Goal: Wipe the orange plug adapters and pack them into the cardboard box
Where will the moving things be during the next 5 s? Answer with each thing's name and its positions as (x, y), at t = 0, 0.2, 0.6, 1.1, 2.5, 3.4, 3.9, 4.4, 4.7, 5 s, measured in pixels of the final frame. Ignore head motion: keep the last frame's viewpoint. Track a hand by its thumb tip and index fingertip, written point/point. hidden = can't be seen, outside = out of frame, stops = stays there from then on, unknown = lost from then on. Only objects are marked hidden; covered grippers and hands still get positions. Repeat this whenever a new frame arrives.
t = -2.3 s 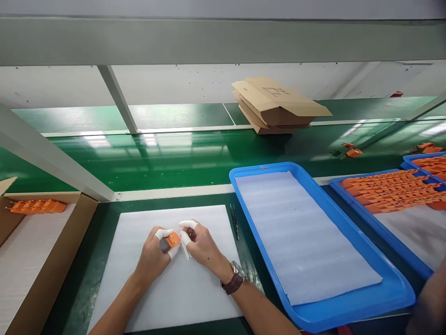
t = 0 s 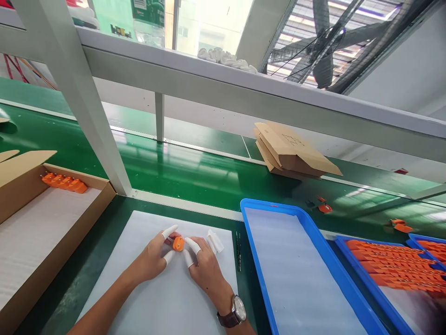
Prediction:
orange plug adapter: (178, 244) (178, 244) (179, 244) (179, 244) (116, 192) (86, 187) stops
left hand: (170, 250)/(179, 226) (169, 244)/(177, 226) (174, 244)/(180, 229) (173, 244)/(180, 229) (105, 201)/(112, 189) (81, 183)/(76, 179) unknown

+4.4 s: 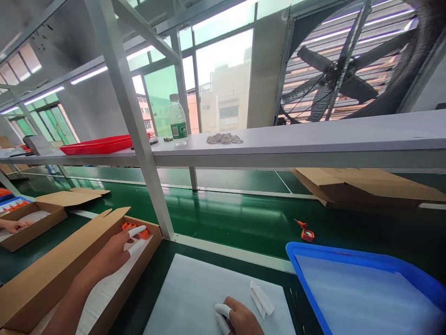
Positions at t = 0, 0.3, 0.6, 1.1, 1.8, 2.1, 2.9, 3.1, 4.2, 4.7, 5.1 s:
orange plug adapter: (307, 235) (307, 235) (307, 235) (267, 234) (224, 242) (202, 272) (214, 270) (216, 263) (218, 265) stops
left hand: (138, 248)/(142, 239) (203, 303)/(215, 291) (229, 288)/(234, 287) (229, 300)/(238, 301) (229, 296)/(236, 298) (229, 282)/(244, 292) (220, 297)/(224, 283) (221, 296)/(223, 281) (218, 296)/(225, 284) (222, 306)/(225, 290) (222, 311)/(226, 298)

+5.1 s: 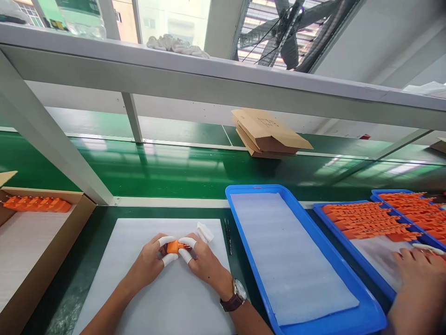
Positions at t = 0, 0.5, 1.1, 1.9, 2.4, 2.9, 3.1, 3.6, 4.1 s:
white wiping cloth: (205, 233) (205, 233) (205, 233) (205, 233) (202, 228) (182, 245) (180, 252) stops
orange plug adapter: (175, 247) (174, 247) (175, 246) (174, 246) (170, 240) (174, 247) (169, 238) (172, 243) (171, 242)
left hand: (175, 253)/(178, 242) (174, 254)/(178, 241) (172, 253)/(177, 242) (176, 251)/(178, 240) (169, 245)/(174, 227) (176, 253)/(182, 235) (170, 246)/(173, 229) stops
right hand: (183, 250)/(176, 246) (184, 250)/(176, 246) (185, 250)/(177, 243) (183, 250)/(174, 244) (205, 235)/(197, 230) (190, 250)/(176, 241) (189, 254)/(174, 254) (190, 253)/(177, 248) (189, 252)/(176, 251)

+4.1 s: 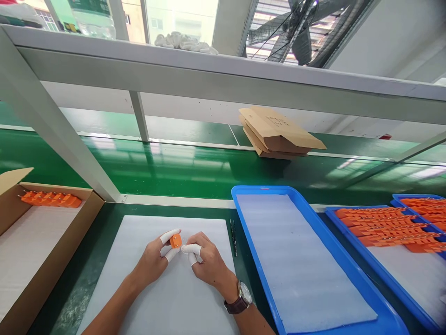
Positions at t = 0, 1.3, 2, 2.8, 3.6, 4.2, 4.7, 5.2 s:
white wiping cloth: (186, 250) (189, 246) (187, 246) (192, 244) (187, 248) (198, 234) (200, 235) (202, 237)
right hand: (193, 252)/(181, 250) (194, 249)/(183, 239) (190, 250)/(182, 238) (196, 244)/(186, 235) (196, 249)/(185, 240) (202, 242)/(195, 232) unknown

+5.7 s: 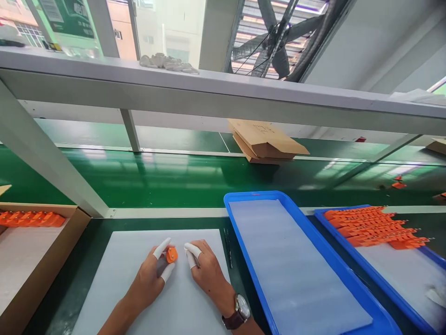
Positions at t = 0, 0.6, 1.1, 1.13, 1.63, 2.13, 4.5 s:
white wiping cloth: (190, 253) (189, 255) (183, 270) (183, 268) (186, 260) (188, 259) (211, 256)
right hand: (197, 258)/(183, 247) (199, 261)/(183, 252) (190, 274)/(182, 275) (190, 273)/(182, 275) (192, 262)/(182, 259) (192, 261)/(181, 257) (211, 250)/(210, 253)

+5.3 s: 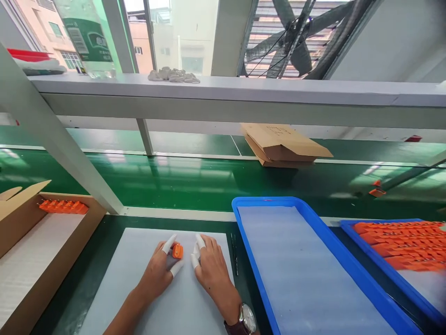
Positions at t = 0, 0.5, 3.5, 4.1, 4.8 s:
left hand: (179, 259)/(178, 233) (101, 251)/(106, 237) (35, 314)/(57, 305) (173, 263)/(176, 239) (182, 256)/(184, 247)
right hand: (201, 257)/(195, 248) (198, 257)/(200, 254) (200, 259)/(200, 255) (207, 263)/(199, 257) (204, 260)/(188, 245)

